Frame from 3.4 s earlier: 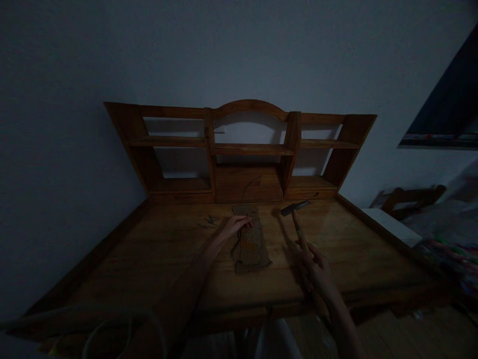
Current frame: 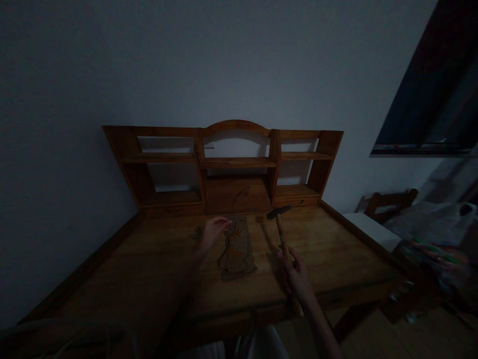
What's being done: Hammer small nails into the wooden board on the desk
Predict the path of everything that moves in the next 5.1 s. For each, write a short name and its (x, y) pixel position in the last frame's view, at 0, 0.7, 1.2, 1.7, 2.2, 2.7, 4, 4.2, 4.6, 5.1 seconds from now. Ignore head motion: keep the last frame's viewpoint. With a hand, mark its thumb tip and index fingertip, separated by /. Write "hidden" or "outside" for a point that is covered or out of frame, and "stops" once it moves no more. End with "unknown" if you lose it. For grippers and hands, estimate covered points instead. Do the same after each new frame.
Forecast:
wooden-handled hammer: (283, 241) (281, 240) (281, 240) (278, 240) (259, 244) (246, 255) (277, 240) stops
small metal nail: (230, 222) (237, 234) (238, 234) (234, 235) (233, 237) (230, 237) (232, 232) stops
left hand: (231, 223)/(229, 224) (237, 233)/(236, 233) (238, 233)/(237, 234) (237, 234)/(235, 235) (236, 235)/(234, 237) (236, 236)/(232, 239) (229, 235)/(238, 229) (229, 236)/(239, 229) (230, 233)/(237, 224) unknown
right hand: (282, 253)/(280, 248) (279, 253)/(278, 248) (280, 253)/(278, 249) (278, 254)/(276, 248) (257, 256)/(258, 248) (247, 267)/(245, 254) (277, 252)/(274, 249) stops

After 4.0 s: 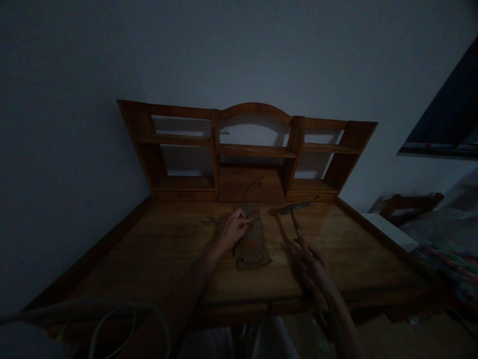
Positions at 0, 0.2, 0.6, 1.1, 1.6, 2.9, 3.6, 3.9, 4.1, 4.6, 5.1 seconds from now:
wooden-handled hammer: (300, 235) (299, 236) (301, 237) (300, 238) (299, 238) (297, 236) (293, 240) (281, 240) (273, 242) (272, 246) (283, 239)
right hand: (300, 247)/(295, 244) (300, 247)/(295, 244) (302, 249)/(296, 244) (302, 251)/(295, 245) (300, 251)/(295, 245) (298, 248)/(293, 243) (295, 254)/(291, 247) (279, 262)/(281, 248) (274, 265)/(274, 249) (271, 271)/(272, 252) (284, 261)/(284, 248)

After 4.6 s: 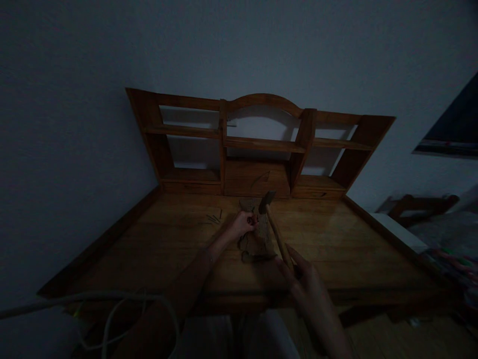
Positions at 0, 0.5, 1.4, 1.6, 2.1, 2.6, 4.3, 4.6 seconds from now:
wooden-handled hammer: (279, 239) (291, 233) (306, 233) (307, 233) (306, 234) (305, 234) stops
left hand: (257, 226)/(256, 225) (256, 223)/(255, 224) (253, 221)/(261, 215) (252, 220)/(261, 213) (251, 220)/(260, 213) (254, 221)/(263, 216) unknown
right hand: (278, 264)/(279, 246) (292, 255)/(291, 243) (307, 246)/(301, 240) stops

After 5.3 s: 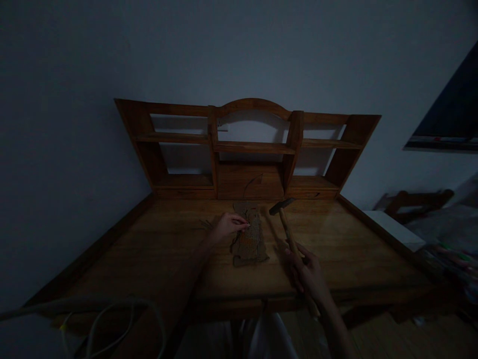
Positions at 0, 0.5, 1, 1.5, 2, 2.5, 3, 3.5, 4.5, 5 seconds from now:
wooden-handled hammer: (289, 236) (290, 237) (280, 238) (266, 250) (264, 250) (263, 251) (281, 230) (290, 231) stops
right hand: (290, 249)/(286, 243) (290, 250)/(286, 244) (282, 262)/(280, 248) (265, 268)/(266, 250) (263, 270)/(266, 252) (265, 272)/(264, 254) (281, 249)/(279, 239) (289, 245)/(287, 239) stops

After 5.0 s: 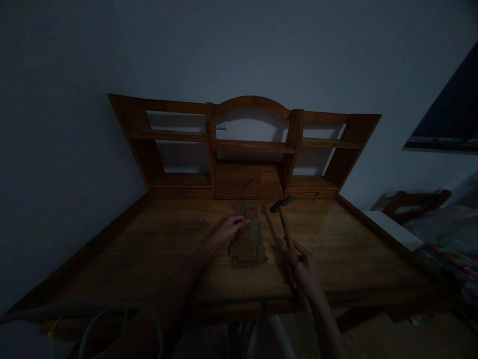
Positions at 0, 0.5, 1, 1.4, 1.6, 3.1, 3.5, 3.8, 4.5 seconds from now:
wooden-handled hammer: (288, 235) (285, 238) (260, 241) (257, 237) (255, 239) (260, 246) (263, 243) (267, 241) hidden
small metal nail: (248, 221) (243, 215) (240, 216) (240, 217) (239, 216) hidden (246, 221) (247, 221) hidden
left hand: (248, 220)/(246, 228) (241, 216)/(243, 216) (237, 217)/(240, 216) (236, 217)/(240, 216) (236, 217)/(239, 216) (235, 216)/(238, 215) (245, 224)/(246, 221) (247, 227)/(249, 223) (247, 226)/(247, 225)
right hand: (287, 247)/(283, 242) (283, 249)/(281, 244) (257, 255)/(256, 244) (257, 252)/(254, 241) (256, 255)/(252, 244) (259, 265)/(257, 249) (260, 261)/(261, 244) (266, 257)/(265, 244) unknown

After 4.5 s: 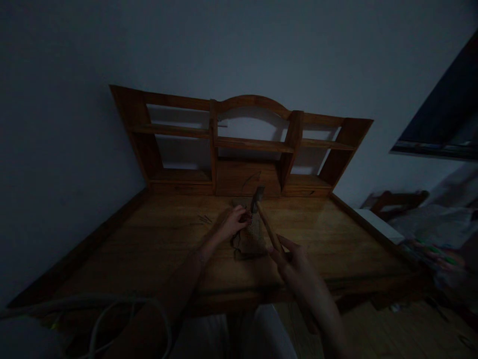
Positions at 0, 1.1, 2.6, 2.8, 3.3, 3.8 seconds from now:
wooden-handled hammer: hidden (280, 226) (287, 229) (288, 229) (283, 229) (267, 231)

